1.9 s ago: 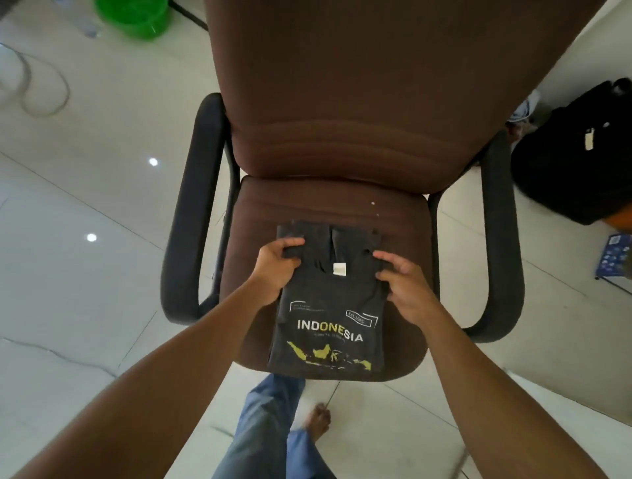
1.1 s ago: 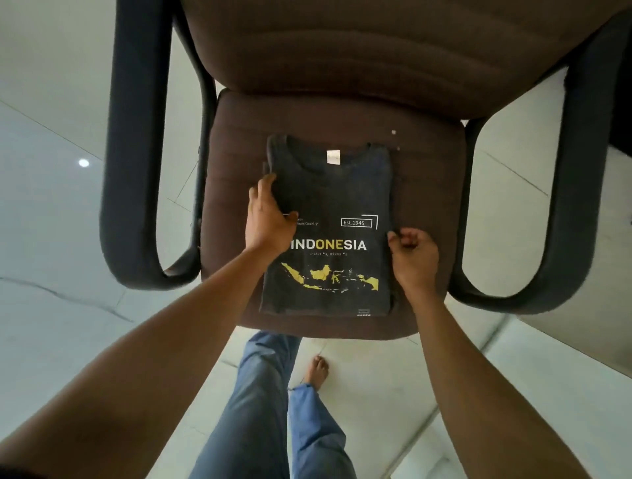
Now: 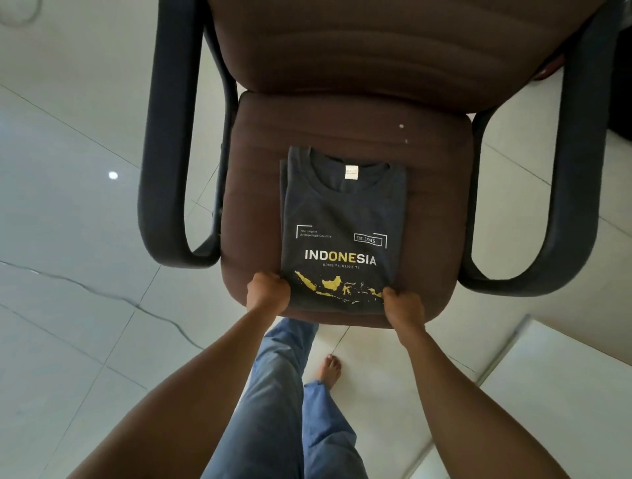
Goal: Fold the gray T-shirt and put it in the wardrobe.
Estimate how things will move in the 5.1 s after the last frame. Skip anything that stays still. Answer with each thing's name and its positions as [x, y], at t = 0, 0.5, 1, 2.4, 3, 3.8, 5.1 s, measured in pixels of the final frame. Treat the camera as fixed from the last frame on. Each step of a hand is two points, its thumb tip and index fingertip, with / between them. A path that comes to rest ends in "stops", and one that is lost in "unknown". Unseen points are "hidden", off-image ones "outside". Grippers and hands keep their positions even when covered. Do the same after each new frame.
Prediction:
gray Indonesia T-shirt: [343, 235] [343, 230] [341, 239] outside hidden hidden hidden
left hand: [278, 282]/[284, 285] [305, 228]/[304, 219] [311, 237]/[311, 225] outside unknown
right hand: [390, 287]/[388, 302] [373, 233]/[396, 221] [373, 252]/[402, 227] outside unknown

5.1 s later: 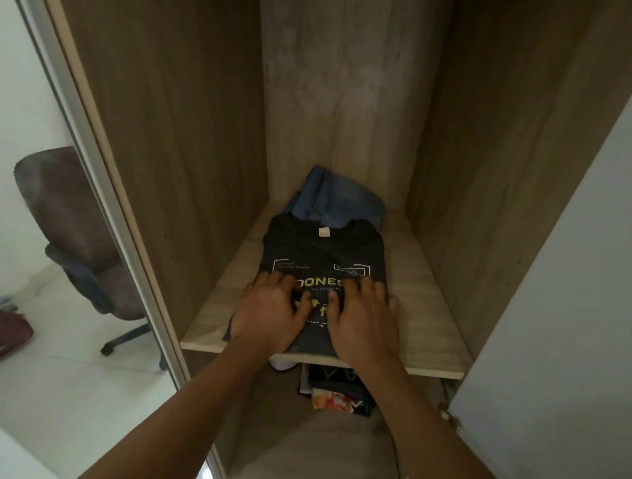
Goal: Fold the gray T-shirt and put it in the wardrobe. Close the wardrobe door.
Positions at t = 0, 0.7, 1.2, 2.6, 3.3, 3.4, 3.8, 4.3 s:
gray Indonesia T-shirt: [318, 279] [318, 294] [324, 427] [324, 427] hidden hidden hidden hidden
white wardrobe door: [568, 326] [568, 326] [568, 326] outside [376, 63] [369, 84] [373, 150] [379, 186]
left hand: [309, 292]/[296, 289] [301, 372]/[286, 316] unknown
right hand: [333, 291]/[346, 284] [355, 356]/[359, 324] unknown

